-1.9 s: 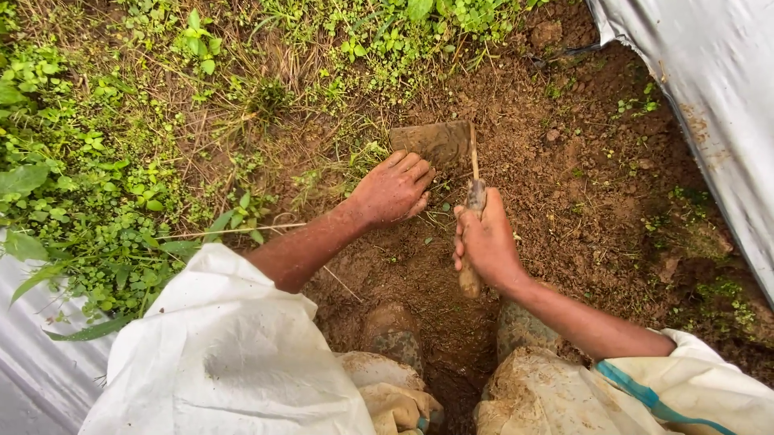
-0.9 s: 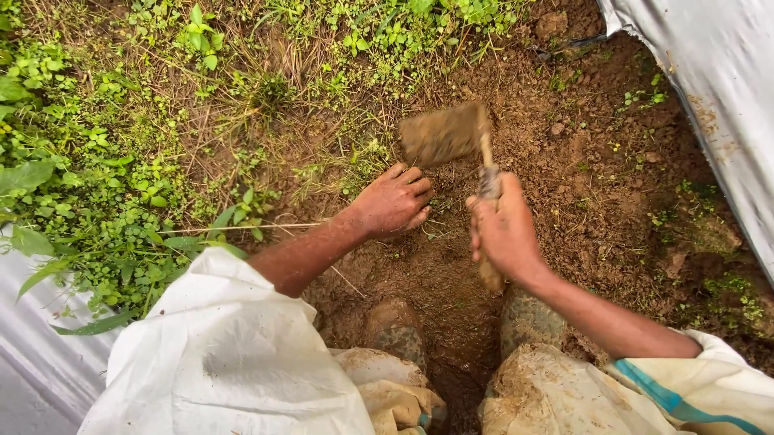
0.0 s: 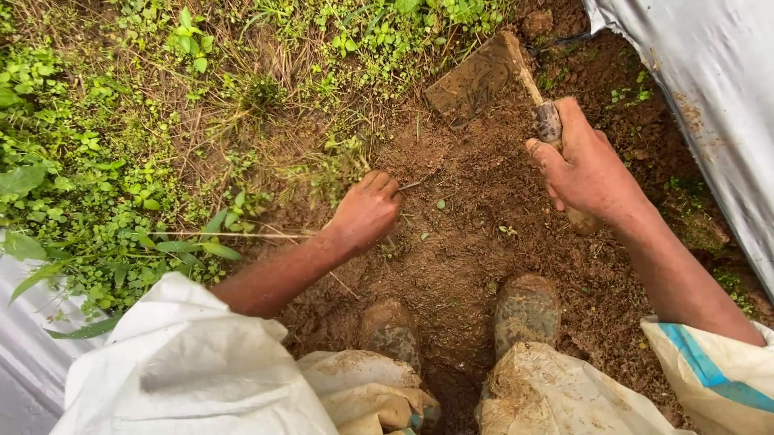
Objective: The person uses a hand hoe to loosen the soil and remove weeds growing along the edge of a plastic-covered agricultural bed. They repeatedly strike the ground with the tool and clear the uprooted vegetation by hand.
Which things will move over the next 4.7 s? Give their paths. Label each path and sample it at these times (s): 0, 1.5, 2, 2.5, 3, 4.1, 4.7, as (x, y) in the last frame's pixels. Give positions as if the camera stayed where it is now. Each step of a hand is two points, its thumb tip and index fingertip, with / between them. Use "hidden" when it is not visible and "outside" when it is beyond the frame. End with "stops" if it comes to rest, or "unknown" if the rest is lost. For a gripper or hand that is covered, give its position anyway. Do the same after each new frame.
hand hoe with wooden handle: (487, 76) (462, 87) (424, 44) (306, 32) (283, 9) (234, 41) (220, 46)
bunch of uprooted weeds: (339, 169) (366, 161) (356, 171) stops
left hand: (390, 219)/(387, 204) (338, 188)/(334, 171) (307, 149)/(296, 117) (293, 137)/(290, 78) (268, 105)/(264, 97) (275, 127)/(247, 131) (270, 128)/(279, 141)
right hand: (533, 147)/(542, 133) (532, 121)/(537, 122) (497, 46)/(496, 16) (360, 23)/(369, 13) (355, 13)/(361, 3) (301, 71)/(296, 53) (284, 80)/(279, 77)

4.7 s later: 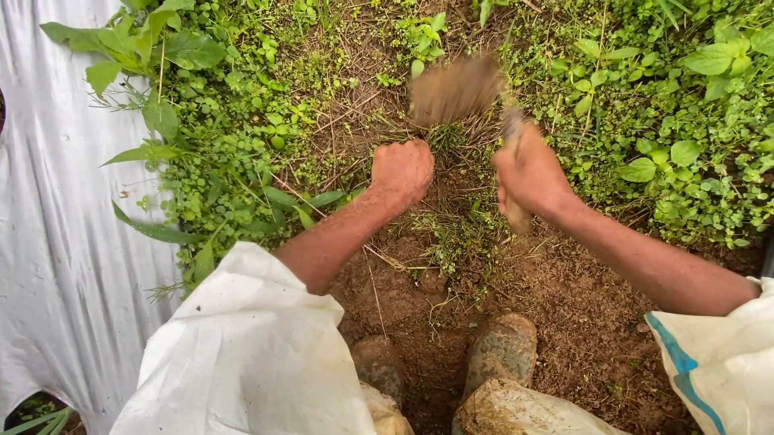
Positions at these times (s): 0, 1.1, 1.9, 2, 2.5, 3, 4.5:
hand hoe with wooden handle: (468, 89) (467, 92) (582, 66) (485, 82) (509, 47) (472, 78) (457, 125)
tuft of dry and green grass: (447, 133) (447, 133) (447, 133) (447, 133) (447, 133) (447, 133) (436, 151)
left hand: (420, 154)/(416, 168) (429, 165)/(418, 165) (423, 164)/(419, 176) (428, 165)/(416, 168) (431, 165)/(419, 171) (428, 166)/(418, 174) (432, 174)/(420, 181)
right hand: (497, 157)/(491, 148) (510, 157)/(508, 144) (542, 92)/(558, 66) (514, 159)/(511, 144) (530, 144)/(527, 124) (521, 140)/(520, 118) (503, 194)/(498, 178)

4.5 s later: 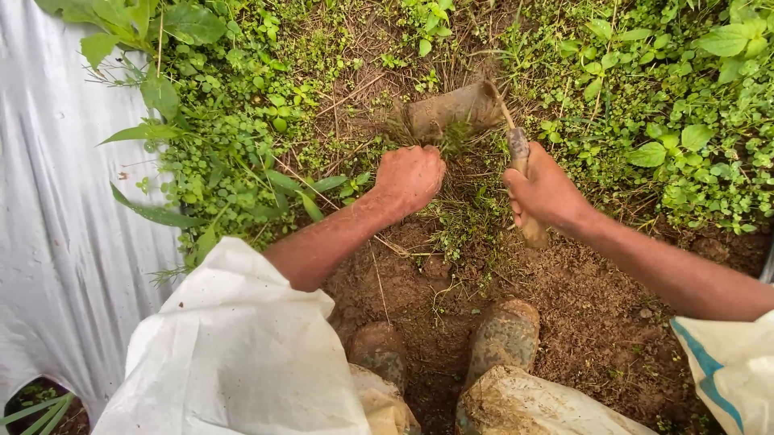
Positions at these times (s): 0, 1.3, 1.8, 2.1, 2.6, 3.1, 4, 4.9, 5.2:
hand hoe with wooden handle: (467, 109) (492, 153) (530, 119) (579, 44) (506, 158) outside (654, 157) (555, 165) (602, 124)
bunch of uprooted weeds: (460, 221) (480, 221) (482, 214) (480, 216) (482, 220) (482, 243) (482, 236) (483, 223) (488, 222)
tuft of dry and green grass: (445, 135) (464, 183) (464, 175) (461, 176) hidden hidden hidden hidden hidden
left hand: (440, 160)/(427, 167) (474, 242)/(465, 200) (474, 212)/(470, 187) (471, 219)/(468, 196) (479, 233)/(484, 196) (519, 224)/(531, 184) (492, 224)/(481, 196) (482, 228)/(475, 201) (485, 229)/(478, 202)
right hand: (513, 179)/(508, 163) (557, 215)/(558, 190) (565, 198)/(564, 177) (600, 133)/(605, 104) (556, 220)/(557, 194) outside/(759, 224) (655, 223)/(661, 208) (567, 221)/(563, 212) (584, 195)/(585, 189)

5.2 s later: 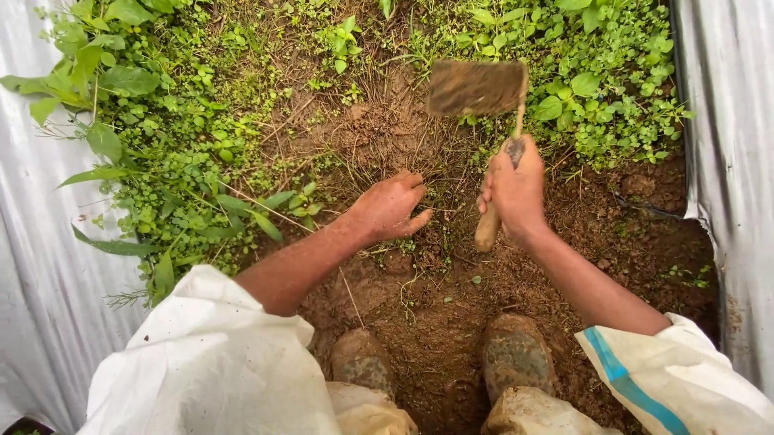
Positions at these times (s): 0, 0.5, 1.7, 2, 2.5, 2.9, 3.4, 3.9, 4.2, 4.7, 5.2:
hand hoe with wooden handle: (489, 91) (454, 157) (517, 114) (483, 160) (460, 180) (530, 131) (504, 173) (501, 174) (514, 157) (469, 185) (438, 154)
bunch of uprooted weeds: (432, 208) (439, 215) (437, 220) (439, 222) (442, 229) (440, 228) (441, 226) (441, 225) (440, 225) (442, 228) (433, 222)
left hand: (428, 214)/(420, 192) (434, 222)/(429, 189) (435, 232)/(418, 210) (437, 234)/(434, 199) (437, 248)/(439, 212) (437, 243)/(429, 215) (436, 242)/(427, 215) (438, 239)/(427, 214) (439, 240)/(427, 214) (435, 246)/(427, 215) (430, 229)/(425, 196)
right hand: (496, 159)/(493, 152) (480, 209)/(473, 204) (520, 188)/(520, 179) (484, 227)/(485, 213) (471, 235)/(471, 230) (520, 204)/(524, 194) (504, 237)/(504, 229) (502, 241)/(503, 236) (509, 224)/(510, 218) (487, 242)/(484, 236) (471, 210)/(465, 202)

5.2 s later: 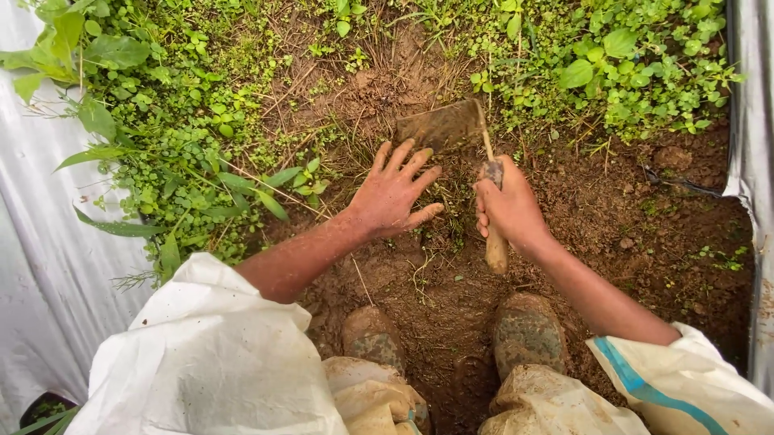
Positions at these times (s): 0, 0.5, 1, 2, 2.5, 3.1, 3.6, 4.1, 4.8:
hand hoe with wooden handle: (450, 126) (448, 33) (423, 38) (493, 87) (504, 67) (423, 67) (400, 40) (338, 103) (368, 119)
bunch of uprooted weeds: (444, 199) (438, 199) (435, 202) (436, 204) (427, 209) (417, 194) (421, 191) (417, 198) (417, 197)
left hand: (441, 207)/(436, 171) (432, 204)/(420, 176) (432, 207)/(420, 175) (430, 210)/(418, 181) (443, 245)/(461, 212) (421, 211)/(415, 167) (416, 182)/(400, 158) (413, 193)/(400, 169) (417, 191)/(389, 156)
right hand: (484, 186)/(479, 178) (479, 120)/(488, 93) (462, 113)/(471, 101) (523, 153)/(531, 129) (560, 113)/(566, 94) (477, 54)/(474, 42) (476, 51)/(475, 19) (401, 118)/(391, 98) (437, 155)/(429, 130)

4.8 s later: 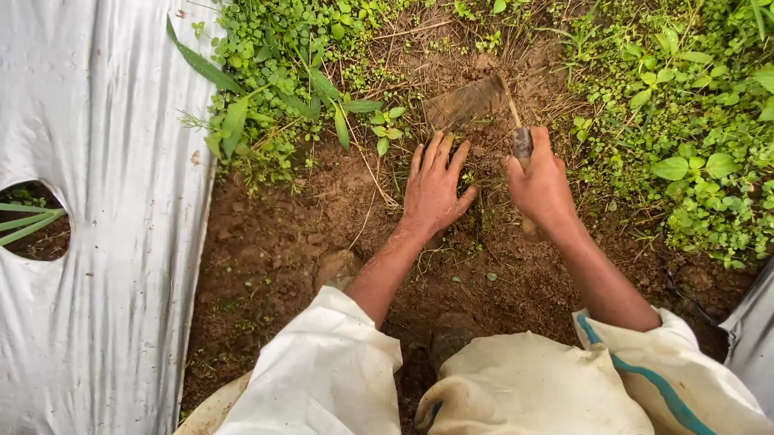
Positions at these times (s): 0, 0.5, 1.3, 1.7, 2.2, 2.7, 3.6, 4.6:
hand hoe with wooden handle: (475, 100) (482, 91) (473, 132) (461, 140) (505, 75) (405, 37) (417, 62) (423, 84)
left hand: (471, 187)/(467, 143) (468, 186)/(464, 151) (466, 197)/(469, 155) (459, 199)/(450, 166) (460, 198)/(448, 169) (468, 194)/(449, 163) (469, 197)/(449, 167) (458, 199)/(447, 170)
right hand: (516, 168)/(521, 142) (519, 155)/(523, 134) (511, 195)/(513, 172) (501, 197)/(506, 175) (537, 129)/(543, 108) (453, 80)/(453, 67) (474, 100)/(472, 85) (482, 137)/(478, 118)

